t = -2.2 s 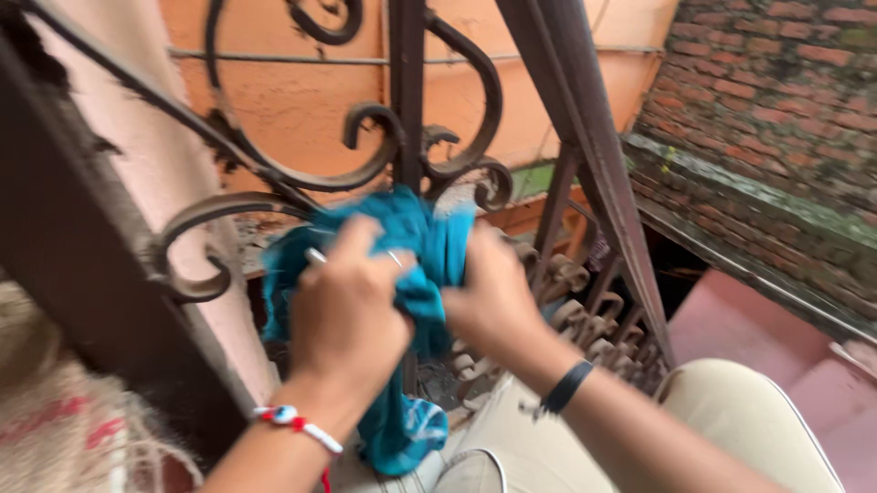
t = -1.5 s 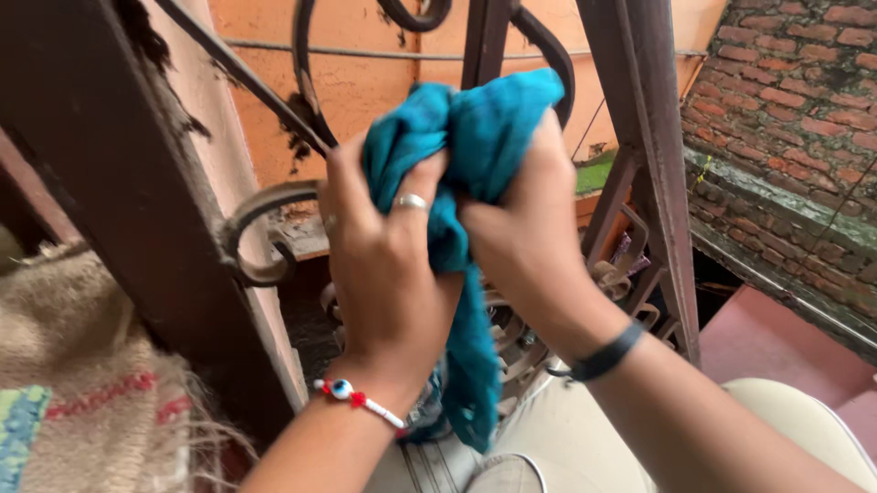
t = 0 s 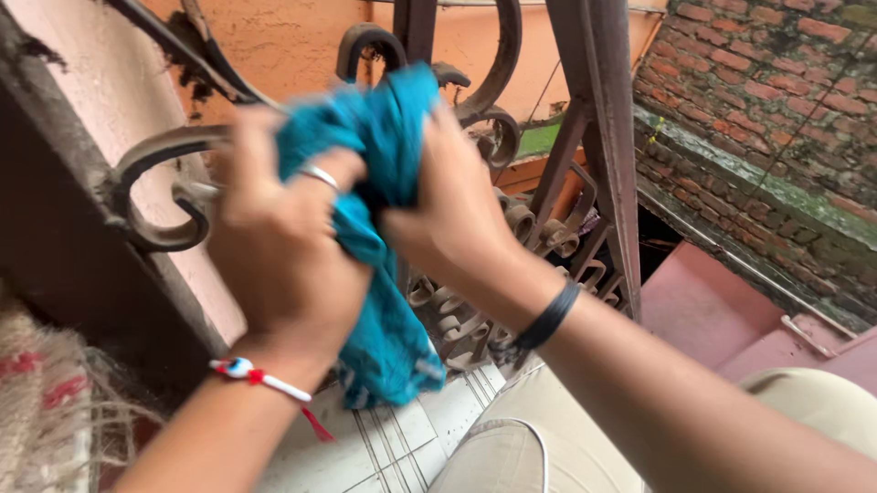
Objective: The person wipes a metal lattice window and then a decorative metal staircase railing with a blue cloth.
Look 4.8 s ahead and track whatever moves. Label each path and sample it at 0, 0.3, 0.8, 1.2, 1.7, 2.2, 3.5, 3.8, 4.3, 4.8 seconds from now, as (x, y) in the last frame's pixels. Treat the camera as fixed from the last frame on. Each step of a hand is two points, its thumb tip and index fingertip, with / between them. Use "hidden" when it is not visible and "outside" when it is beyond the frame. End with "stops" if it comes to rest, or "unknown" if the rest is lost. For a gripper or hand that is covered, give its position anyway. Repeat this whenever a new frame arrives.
blue cloth: (367, 212) (374, 229) (387, 241) (376, 200) (405, 234) (416, 265) (354, 155) (381, 203) (380, 241) (383, 263)
left hand: (351, 208)/(368, 179) (348, 212)/(344, 161) (365, 207)/(378, 188) (378, 201)/(346, 138) (404, 214)/(390, 184) (392, 239)/(396, 217) (357, 159)/(369, 118) (374, 223)/(409, 171) (406, 225)/(419, 208) (372, 257)/(401, 209)
right hand: (375, 197)/(378, 126) (378, 231)/(374, 153) (400, 251)/(392, 184) (393, 177)/(390, 99) (411, 223)/(427, 174) (427, 271)/(425, 204) (345, 108)/(380, 53) (392, 185)/(409, 144) (396, 211)/(410, 182) (379, 216)/(390, 173)

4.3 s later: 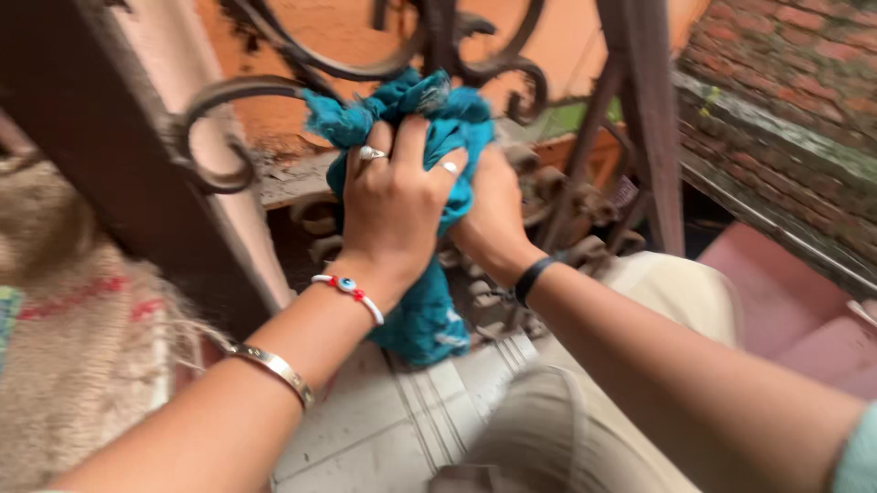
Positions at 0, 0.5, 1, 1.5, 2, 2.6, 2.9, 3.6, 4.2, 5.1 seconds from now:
blue cloth: (422, 185) (424, 204) (353, 230) (273, 118) (333, 122) (316, 132) (328, 152) (351, 201) (330, 190) (353, 216)
left hand: (447, 167)/(459, 151) (415, 196)/(443, 149) (309, 212)/(319, 157) (258, 151)/(224, 70) (338, 145)/(290, 70) (294, 152)/(294, 36) (352, 195)/(355, 95) (342, 203)/(342, 124) (344, 219)/(361, 156) (349, 208)/(361, 144)
right hand: (437, 158)/(450, 132) (422, 159)/(433, 119) (360, 228)/(340, 141) (280, 166)/(243, 74) (391, 136)/(363, 69) (349, 135)/(334, 100) (385, 186)/(371, 173) (367, 187)/(376, 171) (375, 218)/(372, 202) (370, 198)/(371, 193)

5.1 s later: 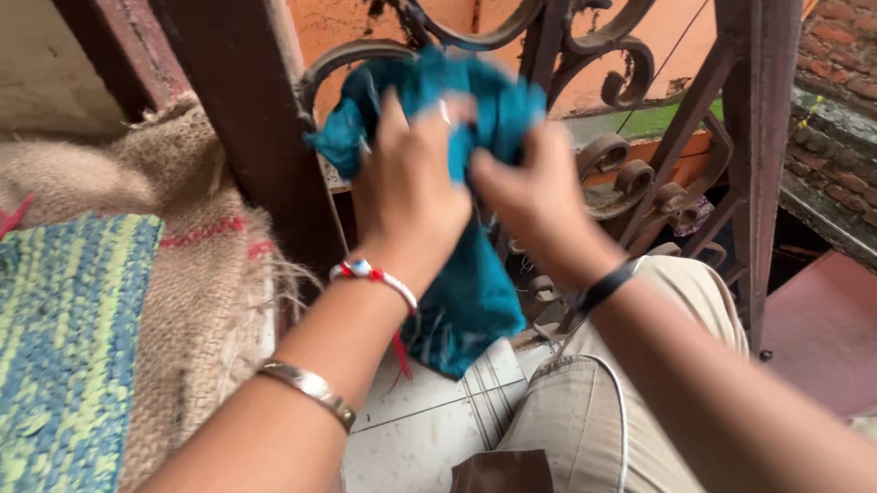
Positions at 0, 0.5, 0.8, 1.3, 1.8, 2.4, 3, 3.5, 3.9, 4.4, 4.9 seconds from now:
blue cloth: (455, 171) (451, 178) (479, 101) (451, 105) (410, 88) (510, 115) (453, 153) (527, 137) (529, 113) (479, 169) (473, 161)
left hand: (451, 164)/(472, 98) (467, 180)/(468, 125) (461, 100)/(476, 44) (433, 92)/(384, 22) (495, 109)/(394, 16) (418, 68)/(420, 65) (401, 105)/(442, 101) (440, 81)/(468, 85) (479, 7)/outside (475, 145)/(437, 126) (469, 160)/(429, 134)
right hand: (474, 154)/(474, 149) (468, 179)/(474, 155) (509, 92)/(508, 88) (465, 59)/(465, 17) (451, 44)/(469, 28) (476, 116)/(481, 83) (521, 152)/(486, 107) (587, 61)/outside (481, 112)/(463, 8) (436, 202)/(474, 125) (444, 217)/(491, 147)

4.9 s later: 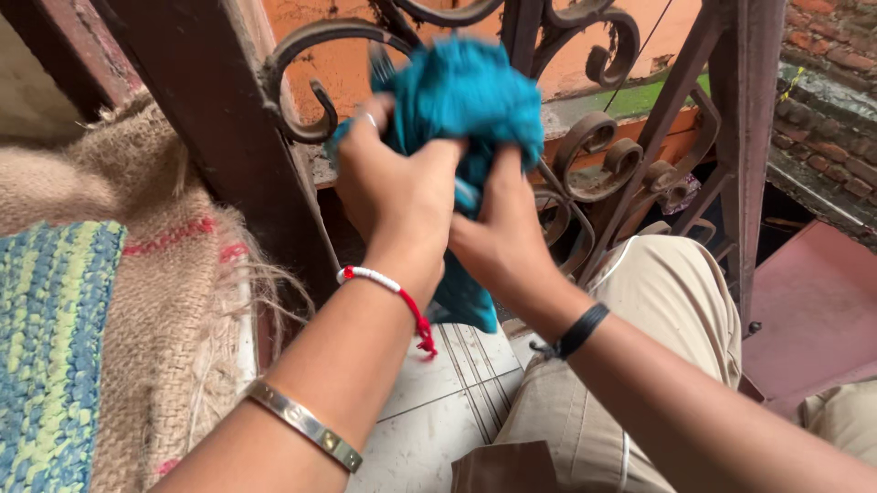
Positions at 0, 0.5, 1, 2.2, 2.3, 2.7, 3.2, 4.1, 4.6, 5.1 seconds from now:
blue cloth: (459, 137) (470, 100) (484, 75) (431, 55) (423, 113) (449, 80) (450, 100) (471, 159) (467, 94) (497, 146)
left hand: (454, 136)/(411, 110) (462, 102)/(408, 66) (462, 60)/(408, 25) (419, 62)/(328, 49) (410, 101)/(384, 90) (439, 72)/(346, 42) (436, 88)/(368, 51) (459, 162)/(411, 114) (452, 125)/(420, 10) (501, 169)/(460, 69)
right hand: (431, 199)/(478, 121) (445, 165)/(492, 62) (496, 121)/(494, 6) (446, 124)/(453, 24) (428, 197)/(429, 126) (429, 195)/(451, 81) (434, 210)/(459, 124) (467, 224)/(491, 169) (453, 173)/(464, 115) (493, 192)/(497, 156)

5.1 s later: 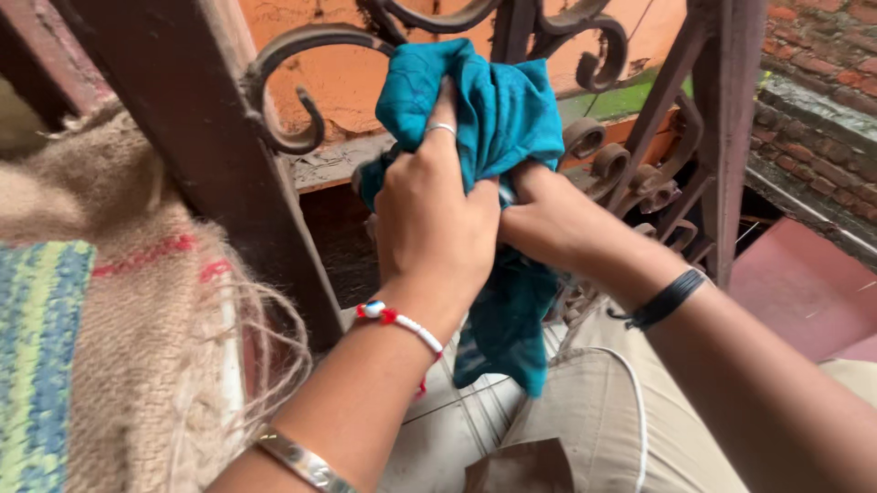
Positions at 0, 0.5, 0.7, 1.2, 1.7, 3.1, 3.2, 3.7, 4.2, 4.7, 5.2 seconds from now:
blue cloth: (480, 157) (471, 158) (485, 124) (492, 169) (447, 113) (454, 165) (456, 170) (443, 101) (448, 109) (486, 145) (463, 158)
left hand: (485, 181)/(440, 80) (444, 154)/(420, 159) (474, 133)/(422, 77) (476, 213)/(446, 107) (419, 164)/(349, 66) (438, 211)/(385, 127) (445, 217)/(399, 143) (441, 185)/(404, 57) (431, 142)/(379, 6) (470, 170)/(461, 73) (469, 207)/(470, 146)
right hand: (477, 204)/(479, 167) (481, 196)/(475, 152) (504, 146)/(514, 126) (471, 228)/(456, 185) (461, 194)/(437, 147) (448, 181)/(434, 122) (455, 204)/(442, 144) (410, 131)/(428, 64) (445, 101)/(433, 66) (471, 163)/(469, 134) (436, 189)/(443, 139)

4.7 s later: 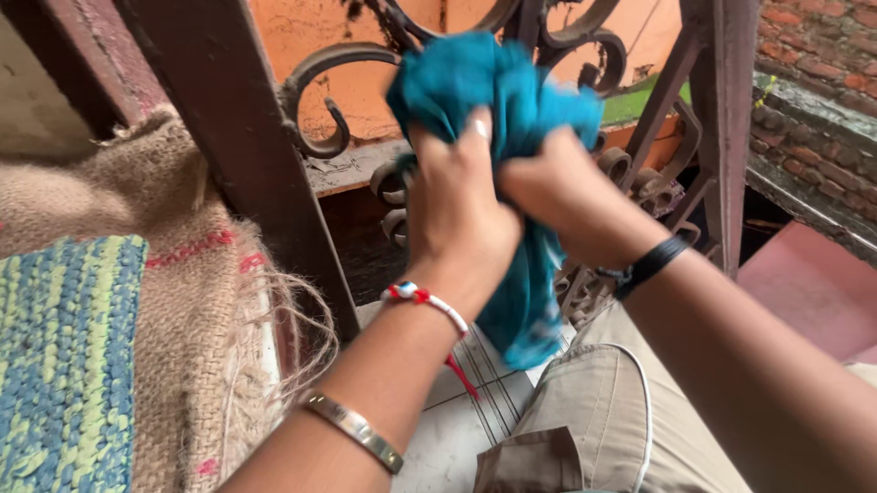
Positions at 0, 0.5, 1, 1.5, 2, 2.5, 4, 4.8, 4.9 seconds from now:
blue cloth: (500, 151) (478, 163) (474, 142) (491, 118) (510, 132) (495, 181) (464, 115) (475, 146) (481, 168)
left hand: (485, 174)/(478, 86) (485, 208)/(485, 152) (461, 152)/(442, 110) (462, 137)/(430, 25) (473, 174)/(481, 55) (499, 234)/(499, 170) (463, 148)/(424, 41) (452, 180)/(427, 77) (459, 212)/(452, 130)
right hand: (486, 167)/(484, 141) (454, 191)/(459, 146) (442, 160)/(458, 125) (471, 102)/(468, 78) (496, 148)/(486, 127) (471, 216)/(489, 150) (477, 126)/(472, 89) (465, 165)/(471, 137) (464, 201)/(466, 169)

